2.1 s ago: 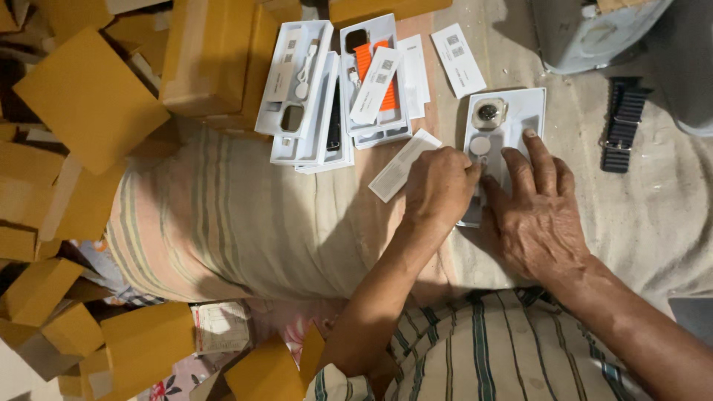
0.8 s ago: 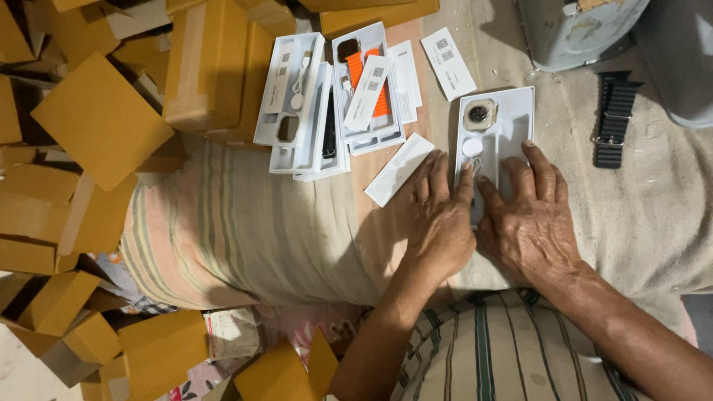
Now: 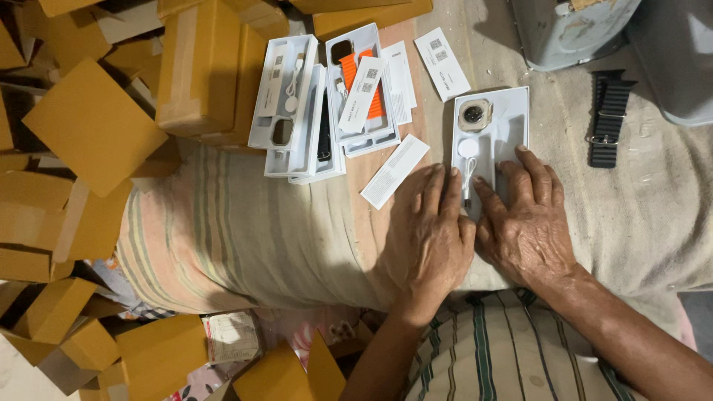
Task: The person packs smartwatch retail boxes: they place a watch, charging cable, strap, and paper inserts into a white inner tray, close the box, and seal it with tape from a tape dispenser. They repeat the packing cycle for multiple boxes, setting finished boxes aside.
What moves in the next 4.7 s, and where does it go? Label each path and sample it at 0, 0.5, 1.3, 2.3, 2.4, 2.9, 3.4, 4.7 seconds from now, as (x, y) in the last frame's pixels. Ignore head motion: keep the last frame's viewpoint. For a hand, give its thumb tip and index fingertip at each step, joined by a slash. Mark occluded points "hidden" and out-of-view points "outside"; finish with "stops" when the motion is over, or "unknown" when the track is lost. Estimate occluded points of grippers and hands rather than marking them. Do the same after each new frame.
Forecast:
left hand: (462, 216)/(450, 172) (464, 218)/(454, 173) (453, 215)/(444, 175) (452, 187)/(443, 179) (458, 174)/(446, 176) (460, 165)/(453, 176) (479, 171)/(442, 168) (615, 135)/(586, 155)
right hand: (479, 221)/(481, 182) (479, 225)/(483, 184) (466, 216)/(471, 163) (484, 228)/(476, 201) (497, 219)/(493, 189) (504, 216)/(516, 169) (511, 217)/(519, 170) outside

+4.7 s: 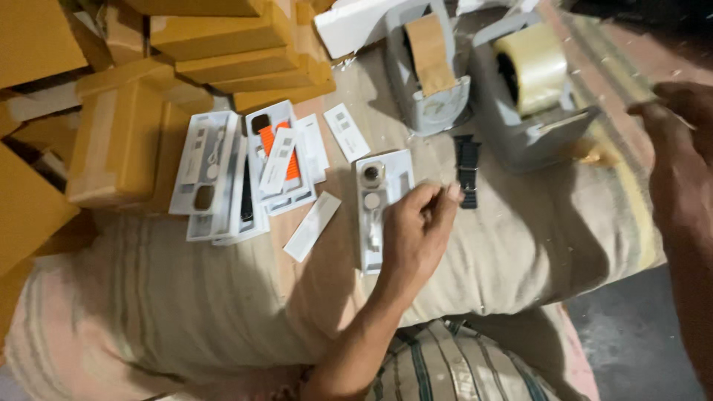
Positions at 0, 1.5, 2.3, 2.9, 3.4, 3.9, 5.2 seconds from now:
strip of clear tape: hidden (564, 159) (562, 163) (562, 162) (571, 165) (575, 171) (443, 234)
left hand: (455, 190)/(444, 206) (567, 129)/(564, 152) (570, 130)/(570, 151) (560, 136)/(577, 142) (580, 135)/(580, 148) (579, 147)/(575, 149) (444, 271)/(419, 219)
right hand: (657, 112)/(653, 97) (584, 157)/(575, 167) (586, 161)/(574, 176) (593, 161)/(576, 181) (591, 167)/(578, 183) (578, 187)/(567, 194) (458, 242)/(445, 228)

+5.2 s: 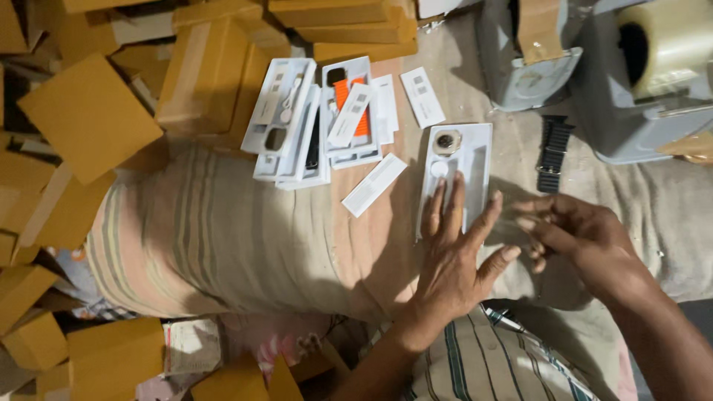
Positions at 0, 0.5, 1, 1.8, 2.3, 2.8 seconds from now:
strip of clear tape: (516, 215) (485, 191) (492, 178) stops
left hand: (517, 250)/(498, 193) (481, 233)/(425, 177) (482, 258)/(443, 201) (482, 258)/(442, 204) (480, 259)/(443, 204) (466, 260)/(460, 194)
right hand: (532, 226)/(518, 210) (516, 208)/(506, 176) (489, 193)/(509, 161) (481, 196)/(506, 154) (474, 198)/(504, 166) (471, 196)/(505, 153)

